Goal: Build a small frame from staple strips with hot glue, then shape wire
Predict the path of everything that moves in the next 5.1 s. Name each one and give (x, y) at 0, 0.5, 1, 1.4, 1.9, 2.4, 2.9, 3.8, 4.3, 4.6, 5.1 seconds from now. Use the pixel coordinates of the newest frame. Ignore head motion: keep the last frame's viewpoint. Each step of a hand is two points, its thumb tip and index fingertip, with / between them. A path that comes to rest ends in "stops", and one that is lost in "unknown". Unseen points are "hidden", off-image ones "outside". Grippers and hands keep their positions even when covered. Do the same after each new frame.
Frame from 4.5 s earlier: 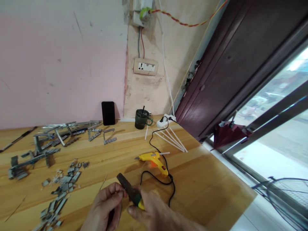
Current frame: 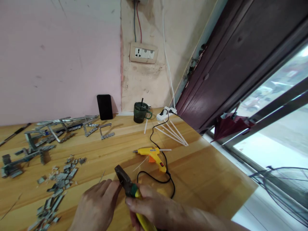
pliers with yellow-green handles: (133, 192) (133, 194) (132, 190) (140, 190) (146, 193) (141, 210) (129, 191) stops
thin wire piece: hidden (123, 189) (121, 185) (118, 181) (97, 168) (94, 178) (107, 197) (109, 193) (113, 200) (113, 197) (113, 191)
left hand: (114, 190)/(120, 190) (124, 188)/(120, 203) (122, 185)/(119, 192) (119, 176)/(116, 185) (100, 162)/(99, 170) (102, 176)/(102, 178) (111, 189)/(107, 201) (101, 188)/(107, 193) (106, 199)/(109, 215) (110, 205)/(106, 218) (107, 191)/(109, 193)
right hand: (127, 201)/(132, 220) (128, 206)/(128, 194) (127, 204)/(128, 200) (136, 203)/(135, 197) (150, 207)/(143, 197) (146, 224)/(140, 192) (110, 199)/(108, 194) (115, 197)/(115, 200) (122, 216)/(121, 219) (118, 209)/(120, 213) (118, 198)/(118, 201)

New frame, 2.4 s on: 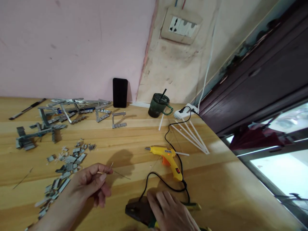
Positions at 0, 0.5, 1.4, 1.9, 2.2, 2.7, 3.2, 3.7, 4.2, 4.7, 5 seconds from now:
pliers with yellow-green handles: (148, 214) (138, 194) stops
thin wire piece: (103, 173) (116, 197) (118, 194) (121, 203) (121, 197) (121, 190) (120, 207) (120, 189) (122, 172) (122, 175) (122, 176)
thin wire piece: (111, 166) (111, 166) (111, 166) (111, 166) (111, 166) (111, 166) (111, 166) (111, 166) (106, 169) (121, 172) (123, 175)
left hand: (113, 175)/(112, 174) (121, 190)/(114, 200) (111, 191)/(116, 195) (116, 206)/(116, 219) (117, 206)/(113, 221) (115, 188)/(117, 191) (110, 201)/(118, 209) (116, 183)/(111, 195) (105, 167)/(107, 173) (120, 174)/(120, 180) (122, 178)/(120, 184)
right hand: (151, 228)/(148, 193) (118, 201)/(117, 194) (124, 199)/(123, 201) (130, 223)/(129, 226) (125, 210)/(127, 215) (126, 199)/(126, 202) (124, 214)/(127, 211) (125, 192)/(123, 196) (123, 177)/(124, 176) (121, 186)/(124, 187) (121, 185)/(125, 183)

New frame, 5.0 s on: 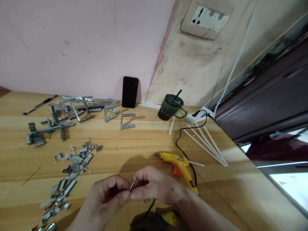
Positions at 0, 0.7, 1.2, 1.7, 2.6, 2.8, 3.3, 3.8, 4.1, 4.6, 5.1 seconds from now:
thin wire piece: (131, 187) (129, 188) (129, 187) (120, 175) (117, 167) (118, 169) (118, 170) (117, 168) (124, 179) (125, 180) (126, 183)
thin wire piece: (132, 185) (131, 185) (130, 183) (122, 171) (115, 163) (115, 165) (112, 169) (111, 167) (120, 180) (124, 179) (125, 182)
thin wire piece: (125, 180) (125, 180) (129, 182) (133, 184) (131, 198) (131, 196) (128, 195) (135, 174) (129, 187) (127, 181) (126, 184)
left hand: (131, 190)/(128, 196) (128, 190)/(127, 197) (128, 189)/(126, 195) (124, 176)/(119, 182) (118, 166)/(115, 169) (119, 168)/(116, 170) (119, 169)/(116, 172) (118, 168)/(116, 171) (124, 180)/(125, 185) (127, 182)/(124, 190) (126, 185)/(124, 188)
right hand: (130, 199)/(134, 195) (131, 198)/(132, 197) (131, 195)/(129, 195) (137, 188)/(134, 183) (141, 198)/(139, 199) (143, 202)/(142, 202) (138, 199)/(136, 197) (134, 169)/(133, 172) (127, 183)/(128, 182) (129, 184)/(129, 182) (126, 187)/(130, 184)

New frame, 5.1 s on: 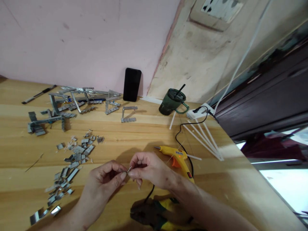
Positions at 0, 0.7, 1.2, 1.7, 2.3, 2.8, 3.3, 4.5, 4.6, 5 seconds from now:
thin wire piece: (128, 171) (127, 171) (127, 171) (126, 171) (119, 168) (122, 173) (124, 177) (129, 177) stops
thin wire piece: (129, 169) (128, 170) (128, 170) (127, 170) (119, 167) (122, 171) (124, 175) (129, 176) stops
thin wire piece: (128, 173) (127, 173) (127, 173) (127, 172) (119, 171) (123, 175) (124, 178) (129, 178) stops
left hand: (128, 173)/(126, 176) (127, 173)/(124, 173) (127, 172)/(124, 174) (120, 173)/(122, 177) (118, 165)/(114, 166) (123, 167)/(119, 171) (123, 173)/(119, 180) (126, 176)/(123, 182) (126, 177)/(124, 183) (132, 181)/(128, 187)
right hand: (128, 175)/(132, 172) (130, 178)/(130, 178) (127, 178)/(128, 178) (133, 177)/(135, 178) (120, 177)/(117, 181) (121, 184)/(125, 180) (126, 184)/(128, 189) (135, 178)/(129, 174) (134, 178)/(128, 177) (129, 179)/(132, 187)

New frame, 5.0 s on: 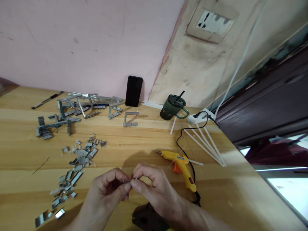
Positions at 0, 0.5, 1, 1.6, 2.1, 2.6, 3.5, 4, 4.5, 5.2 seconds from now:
thin wire piece: (132, 182) (132, 188) (128, 198) (127, 179) (137, 189) (137, 193) (139, 195) (134, 189) (137, 183) (136, 199)
thin wire piece: (133, 180) (132, 188) (128, 198) (127, 179) (137, 189) (137, 193) (139, 195) (134, 189) (137, 183) (136, 199)
thin wire piece: (132, 182) (132, 191) (128, 198) (133, 193) (137, 189) (137, 193) (139, 195) (136, 187) (138, 183) (139, 195)
left hand: (135, 184)/(131, 189) (134, 187)/(133, 185) (130, 187)/(125, 195) (128, 177)/(124, 184) (129, 180)/(134, 188) (133, 189)/(128, 193) (123, 189)/(135, 195) (124, 189)/(135, 187) (126, 186)/(135, 188) (139, 194)/(134, 200)
right hand: (132, 182)/(135, 190) (135, 181)/(133, 187) (131, 186)/(132, 196) (131, 181)/(131, 183) (137, 183)/(140, 189) (140, 192)/(140, 196) (139, 190)/(142, 194) (137, 191)/(139, 190) (143, 191)/(137, 190) (145, 201)/(141, 199)

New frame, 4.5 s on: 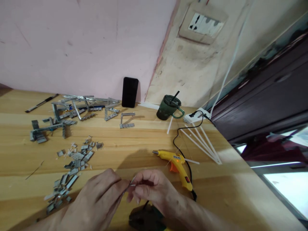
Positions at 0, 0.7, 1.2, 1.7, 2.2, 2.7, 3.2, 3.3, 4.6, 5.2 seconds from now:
thin wire piece: (131, 185) (130, 200) (132, 197) (131, 198) (133, 200) (131, 198) (128, 190) stops
thin wire piece: (131, 185) (130, 200) (132, 197) (131, 198) (133, 200) (131, 198) (128, 190) stops
thin wire piece: (132, 185) (133, 196) (133, 193) (133, 194) (134, 197) (132, 198) (128, 190) stops
left hand: (120, 187)/(130, 189) (133, 196)/(129, 202) (133, 194)/(126, 202) (132, 193)/(127, 199) (137, 201)/(131, 197) (135, 195)/(128, 195) (126, 191)/(124, 198) (127, 190)/(124, 196) (133, 186)/(125, 190) (129, 184)/(120, 194)
right hand: (136, 193)/(131, 192) (139, 202)/(136, 200) (139, 197)/(137, 197) (136, 200)/(135, 199) (137, 204)/(137, 204) (137, 202)/(137, 203) (130, 190)/(132, 196) (130, 190)/(132, 196) (129, 192)/(132, 206) (132, 194)/(133, 206)

